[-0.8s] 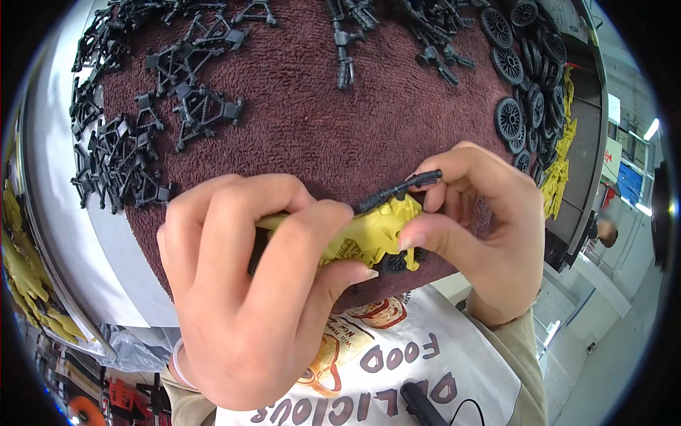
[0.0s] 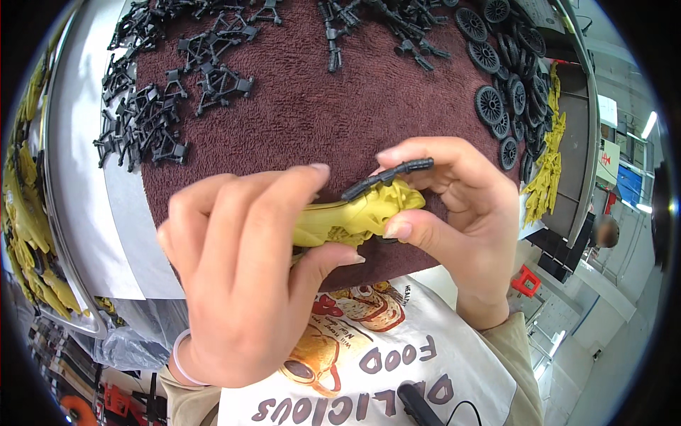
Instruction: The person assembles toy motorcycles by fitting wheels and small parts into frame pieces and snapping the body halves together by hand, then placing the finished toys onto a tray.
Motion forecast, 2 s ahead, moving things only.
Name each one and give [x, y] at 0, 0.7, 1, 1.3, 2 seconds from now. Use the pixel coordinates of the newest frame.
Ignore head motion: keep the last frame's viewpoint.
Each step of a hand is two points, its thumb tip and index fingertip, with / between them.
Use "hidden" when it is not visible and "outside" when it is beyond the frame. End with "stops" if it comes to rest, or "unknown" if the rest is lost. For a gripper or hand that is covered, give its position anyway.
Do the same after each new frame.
yellow toy motorcycle: [346, 218] [363, 295] [366, 309] [364, 287] [444, 280]
left hand: [338, 256]/[307, 185] [356, 371]/[306, 277] [354, 396]/[292, 275] [379, 347]/[295, 212] [371, 294]/[364, 272]
right hand: [384, 234]/[394, 156] [395, 313]/[416, 248] [402, 324]/[425, 253] [390, 317]/[399, 224] [419, 294]/[421, 220]

